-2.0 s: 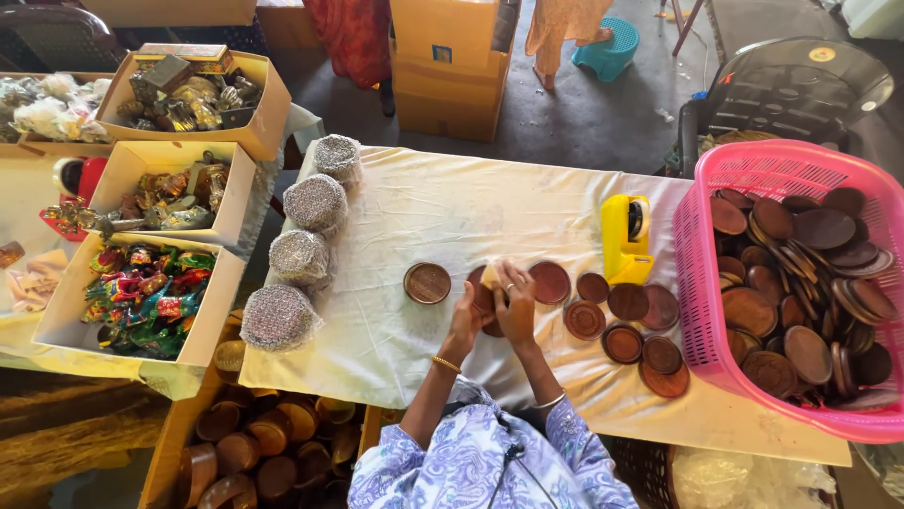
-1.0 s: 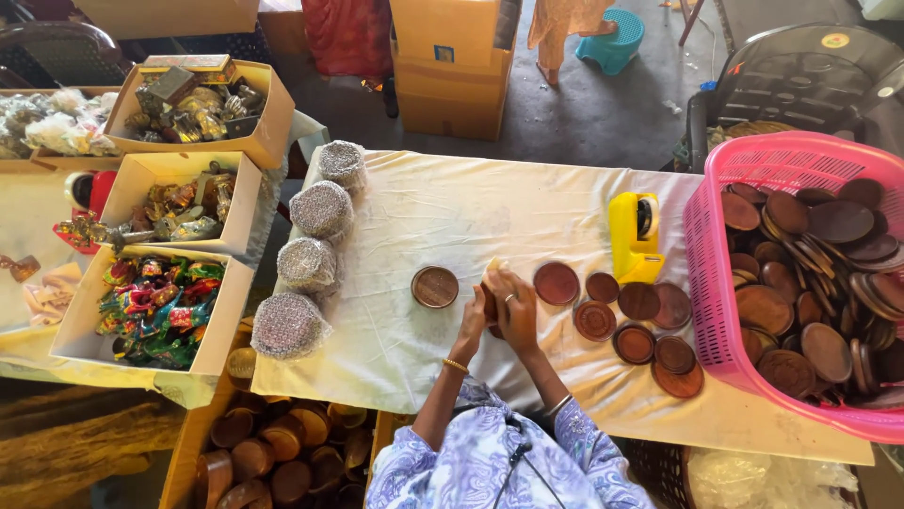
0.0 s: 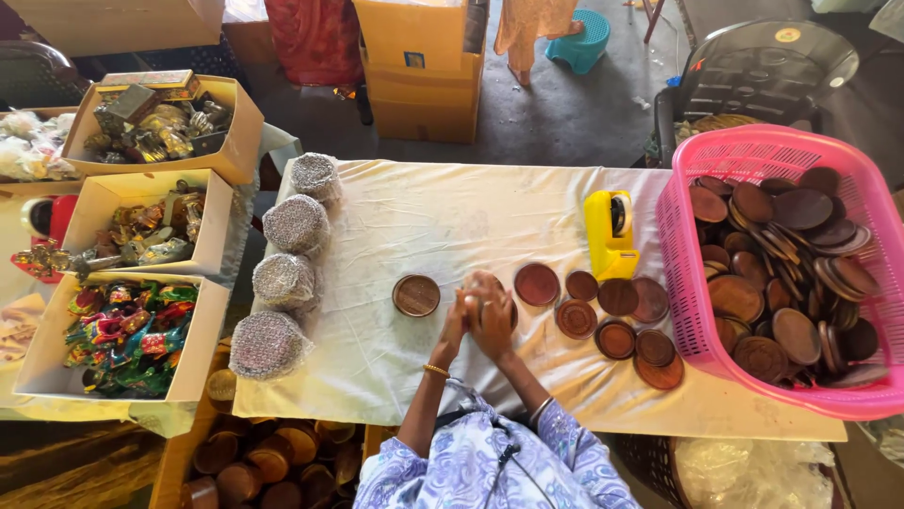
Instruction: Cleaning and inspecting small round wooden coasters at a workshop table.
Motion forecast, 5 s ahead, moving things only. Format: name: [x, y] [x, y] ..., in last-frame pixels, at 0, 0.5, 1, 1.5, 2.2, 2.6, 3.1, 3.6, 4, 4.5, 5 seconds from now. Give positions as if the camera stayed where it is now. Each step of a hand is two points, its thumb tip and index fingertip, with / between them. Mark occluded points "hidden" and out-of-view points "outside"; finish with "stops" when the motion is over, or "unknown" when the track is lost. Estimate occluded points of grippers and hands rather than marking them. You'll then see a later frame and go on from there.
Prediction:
small whitish cloth: [472, 287] [488, 280] hidden hidden [484, 293] [485, 298] [467, 299] [480, 296] [504, 293] [472, 295] [478, 288]
round reddish-brown wooden coaster: [469, 291] [472, 291] hidden hidden [469, 305] [476, 316] [466, 319] [470, 308] [461, 287] [469, 311] [470, 308]
left hand: [457, 295]/[474, 311] [452, 287]/[483, 291] [449, 286]/[477, 278] [456, 297]/[474, 313] [457, 298]/[472, 306] [469, 305]/[472, 297] [467, 320]/[463, 315] [476, 321]/[475, 314] [446, 289]/[455, 285] [459, 297]/[473, 304] [460, 297]/[471, 310]
right hand: [469, 300]/[469, 288] [484, 294]/[488, 268] [464, 310]/[465, 279] [460, 310]/[456, 282] [484, 295]/[486, 277] [488, 290]/[483, 288] [467, 303]/[464, 293] [479, 296]/[479, 288] [500, 288]/[514, 286] [479, 305]/[473, 293] [481, 293]/[477, 281]

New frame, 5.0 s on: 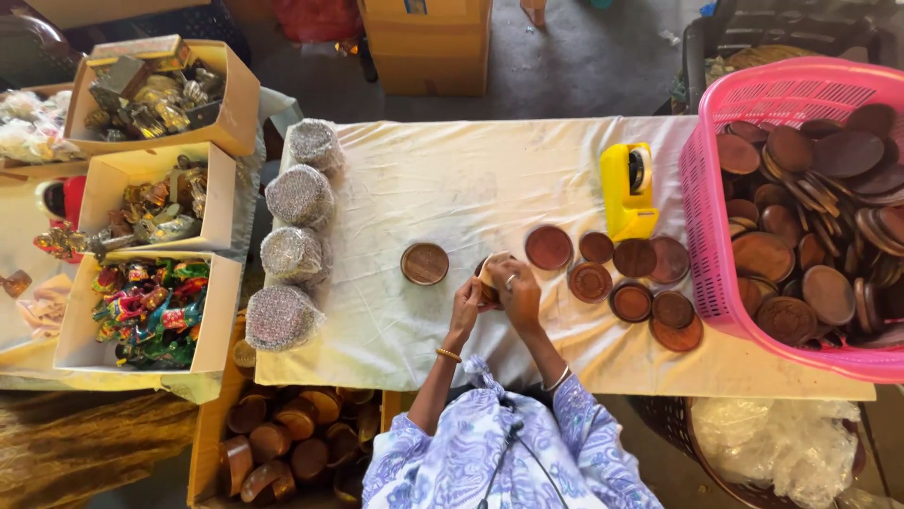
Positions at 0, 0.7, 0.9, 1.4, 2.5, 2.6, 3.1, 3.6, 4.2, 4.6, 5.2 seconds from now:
small whitish cloth: [493, 270] [493, 269] [486, 280] [487, 265] [494, 265] [508, 265] [492, 260] [508, 262] [479, 282] [472, 265] [500, 249]
round reddish-brown wooden coaster: [487, 287] [477, 263] [477, 264] [487, 292] [485, 283] [487, 277] [478, 282] [484, 271] [453, 271] [465, 276] [483, 282]
left hand: [477, 277]/[489, 289] [458, 271]/[469, 275] [456, 270]/[467, 278] [481, 277]/[480, 286] [488, 285]/[482, 270] [485, 279]/[477, 267] [482, 283]/[481, 273] [485, 280]/[481, 270] [432, 263]/[440, 242] [445, 262]/[484, 253] [455, 267]/[496, 257]
right hand: [496, 274]/[492, 263] [501, 279]/[494, 269] [488, 287]/[483, 280] [495, 277]/[487, 262] [500, 269]/[496, 253] [506, 264]/[507, 252] [510, 275]/[495, 255] [506, 258]/[506, 246] [485, 285]/[483, 275] [466, 298]/[460, 269] [493, 277]/[486, 251]

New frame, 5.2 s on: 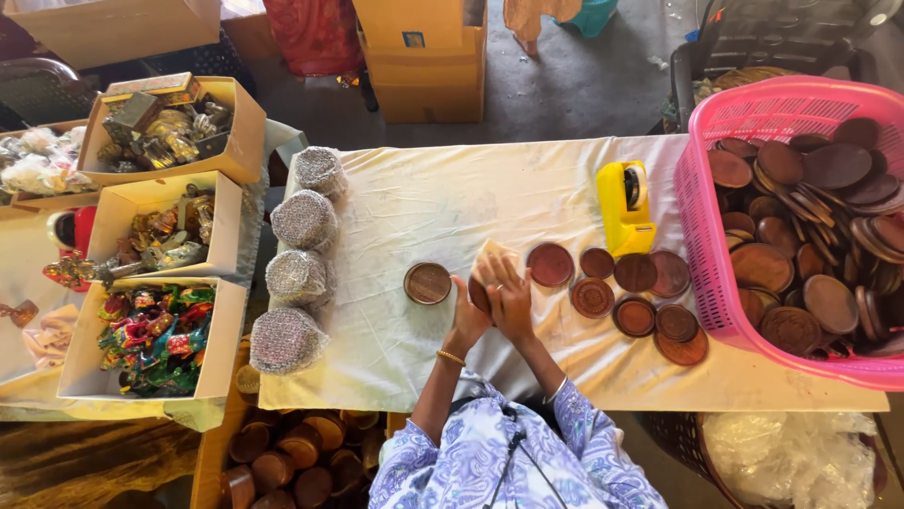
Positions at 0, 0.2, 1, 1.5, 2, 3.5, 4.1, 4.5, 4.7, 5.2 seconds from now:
small whitish cloth: [494, 259] [480, 276] [499, 270] [504, 282] [495, 292] [520, 280] [514, 283] [484, 300] [486, 289] [506, 290]
round reddish-brown wooden coaster: [479, 293] [480, 290] [486, 281] [487, 301] [492, 317] [498, 298] [499, 303] [468, 292] [474, 296] [493, 308]
left hand: [451, 278]/[492, 268] [442, 271]/[486, 266] [455, 270]/[495, 260] [487, 281]/[497, 294] [485, 279]/[493, 299] [493, 291]/[502, 302] [492, 293]/[501, 303] [464, 283]/[456, 272] [470, 286]/[501, 277] [485, 294]/[514, 293]
right hand: [488, 285]/[481, 261] [480, 298]/[472, 284] [500, 276]/[502, 250] [507, 273]/[504, 269] [499, 280]/[496, 287] [514, 271]/[511, 268] [508, 279]/[504, 274] [483, 304]/[484, 283] [486, 305]/[490, 277] [501, 297]/[508, 274]

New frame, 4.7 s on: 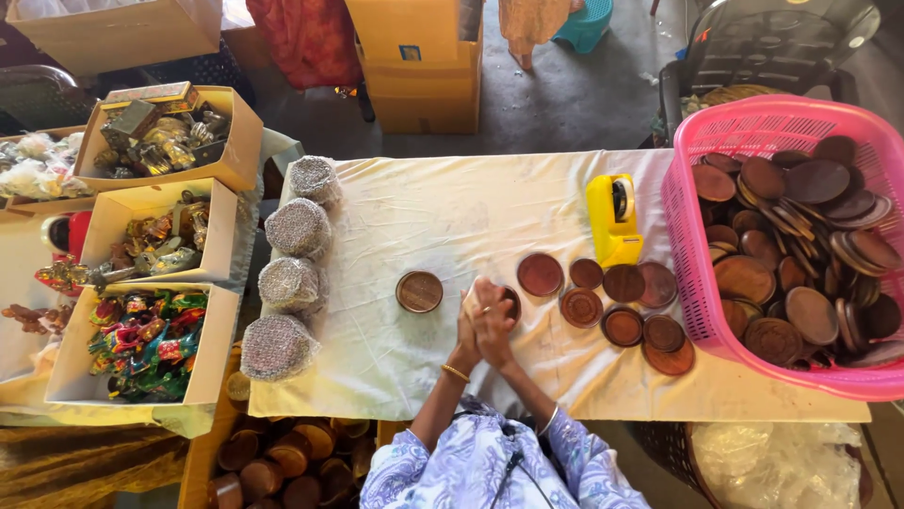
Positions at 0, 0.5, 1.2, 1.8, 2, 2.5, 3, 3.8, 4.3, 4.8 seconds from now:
small whitish cloth: [476, 293] [496, 294] [559, 334] [560, 325] [544, 326] [517, 307] [556, 280] [466, 268] [474, 267] [517, 267]
round reddish-brown wooden coaster: [465, 301] [483, 314] [497, 306] [493, 280] stops
round brown wooden coaster: [418, 291] [418, 291] [418, 291] [418, 291] [418, 291] [418, 291] [412, 283] [469, 305] [471, 293] [474, 288]
left hand: [461, 291]/[492, 282] [476, 299]/[504, 299] [499, 315]/[508, 311] [489, 325]/[498, 321] [480, 331]/[486, 329] [444, 323]/[439, 314] [423, 297]/[413, 265] [453, 284]/[471, 280] [457, 286]/[476, 296] [450, 280]/[468, 283]
right hand: [476, 309]/[480, 281] [491, 301]/[498, 279] [568, 316]/[564, 332] [560, 306]/[557, 316] [541, 303]/[539, 317] [512, 296]/[526, 282] [573, 267]/[553, 262] [460, 295]/[454, 269] [479, 281]/[465, 258] [529, 256]/[529, 241]

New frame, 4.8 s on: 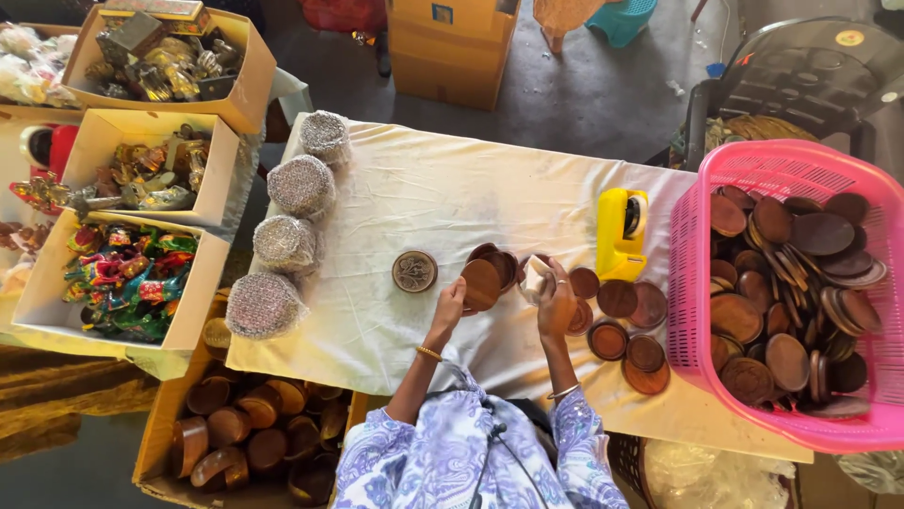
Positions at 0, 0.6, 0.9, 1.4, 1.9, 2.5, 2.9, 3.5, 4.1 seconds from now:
small whitish cloth: [535, 280] [493, 273] [487, 273] [488, 266] [486, 272] [472, 275] [471, 280] [474, 277] [486, 274]
right hand: [549, 271]/[553, 257] [492, 290]/[485, 271] [488, 294]/[488, 260] [484, 287]/[484, 258] [482, 289]/[487, 260] [465, 304]/[460, 275] [476, 298]/[469, 273] [476, 294]/[474, 267] [474, 294]/[476, 264]

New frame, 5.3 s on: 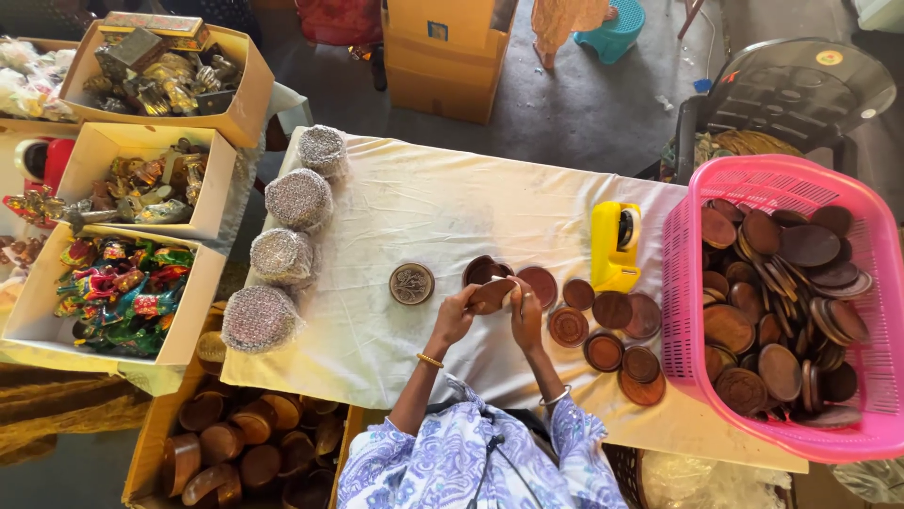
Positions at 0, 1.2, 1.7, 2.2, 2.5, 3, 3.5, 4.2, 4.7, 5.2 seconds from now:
small whitish cloth: [517, 291] [508, 303] [499, 284] [483, 291] [508, 284] [532, 297] [495, 283] [513, 289] [491, 278] [487, 287]
left hand: [482, 302]/[482, 287] [488, 305]/[487, 291] [485, 306]/[481, 302] [477, 310]/[473, 312] [488, 307]/[485, 302] [499, 304]/[499, 304] [490, 307]/[489, 303] [478, 295]/[478, 292] [485, 305]/[481, 303] [481, 303]/[481, 303]
right hand: [513, 287]/[507, 275] [522, 288]/[508, 293] [502, 296]/[509, 274] [479, 309]/[476, 287] [505, 292]/[506, 275] [536, 292]/[524, 285] [497, 301]/[498, 278] [513, 290]/[504, 296] [493, 297]/[490, 275] [486, 300]/[479, 281]

